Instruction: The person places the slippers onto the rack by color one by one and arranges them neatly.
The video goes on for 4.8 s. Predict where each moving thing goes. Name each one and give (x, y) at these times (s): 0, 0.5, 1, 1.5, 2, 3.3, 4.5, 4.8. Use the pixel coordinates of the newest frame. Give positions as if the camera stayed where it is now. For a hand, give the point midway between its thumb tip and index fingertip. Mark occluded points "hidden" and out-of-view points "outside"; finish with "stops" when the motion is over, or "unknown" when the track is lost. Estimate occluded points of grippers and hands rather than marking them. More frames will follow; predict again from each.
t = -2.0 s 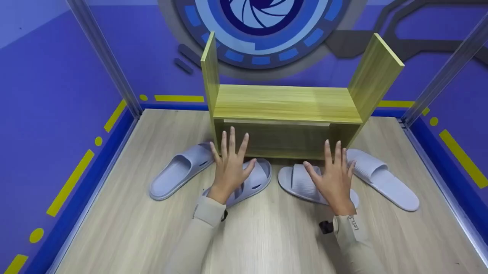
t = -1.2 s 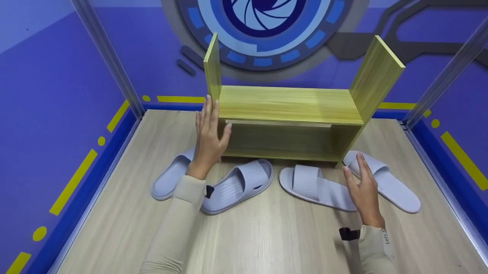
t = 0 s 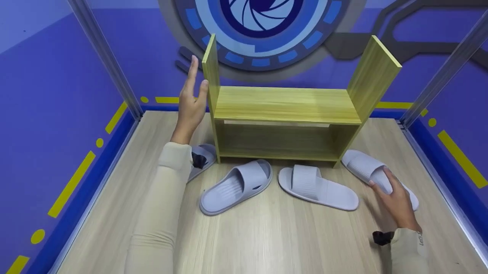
left hand: (205, 73) (210, 67) stops
right hand: (380, 177) (396, 184) (399, 190) (401, 195) (401, 198) (403, 202) (411, 206) (411, 205)

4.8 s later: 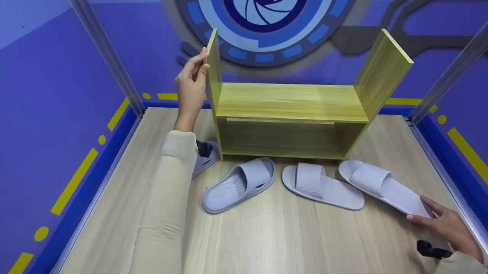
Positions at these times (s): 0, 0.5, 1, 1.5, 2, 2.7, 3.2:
pale lavender slipper with ribbed strap: (384, 189) (379, 187) (370, 179) (363, 171) (361, 160) (359, 146) (353, 140)
right hand: (419, 205) (412, 204) (403, 195) (397, 186) (398, 176) (396, 166) (389, 162)

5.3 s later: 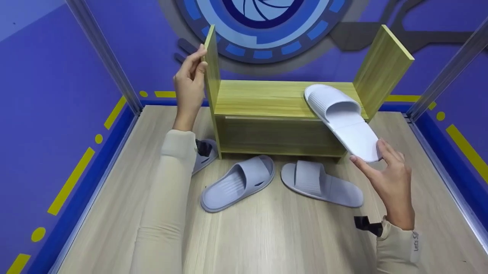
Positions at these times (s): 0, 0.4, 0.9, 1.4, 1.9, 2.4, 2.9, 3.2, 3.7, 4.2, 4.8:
pale lavender slipper with ribbed strap: (343, 123) (341, 121) (335, 119) (331, 115) (326, 108) (325, 105) (325, 102) stops
right hand: (367, 154) (363, 155) (353, 152) (347, 146) (339, 138) (335, 133) (335, 130) stops

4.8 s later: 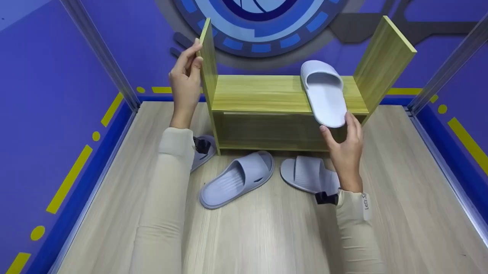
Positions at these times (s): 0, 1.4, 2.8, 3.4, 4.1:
right hand: (337, 123) (336, 162) (345, 188) stops

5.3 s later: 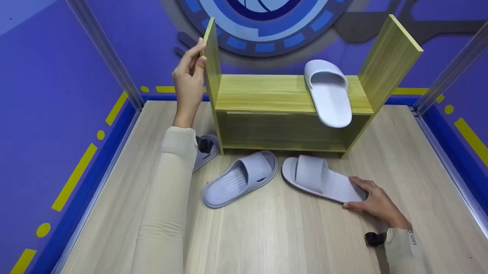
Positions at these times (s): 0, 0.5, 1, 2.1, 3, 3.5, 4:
pale lavender slipper with ribbed strap: (324, 180) (320, 178) (317, 174) (305, 161) (297, 141) (293, 134) (291, 130)
right hand: (349, 193) (345, 191) (343, 190) (332, 184) (321, 170) (314, 164) (309, 162)

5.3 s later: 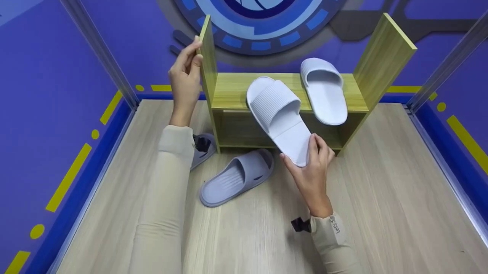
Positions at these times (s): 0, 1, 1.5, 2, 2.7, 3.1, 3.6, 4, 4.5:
pale lavender slipper with ribbed strap: (280, 120) (277, 117) (275, 110) (273, 107) (275, 107) (278, 102) (278, 101) (279, 100) (278, 96)
right hand: (299, 148) (296, 143) (292, 132) (290, 129) (291, 134) (291, 128) (294, 129) (294, 130) (290, 125)

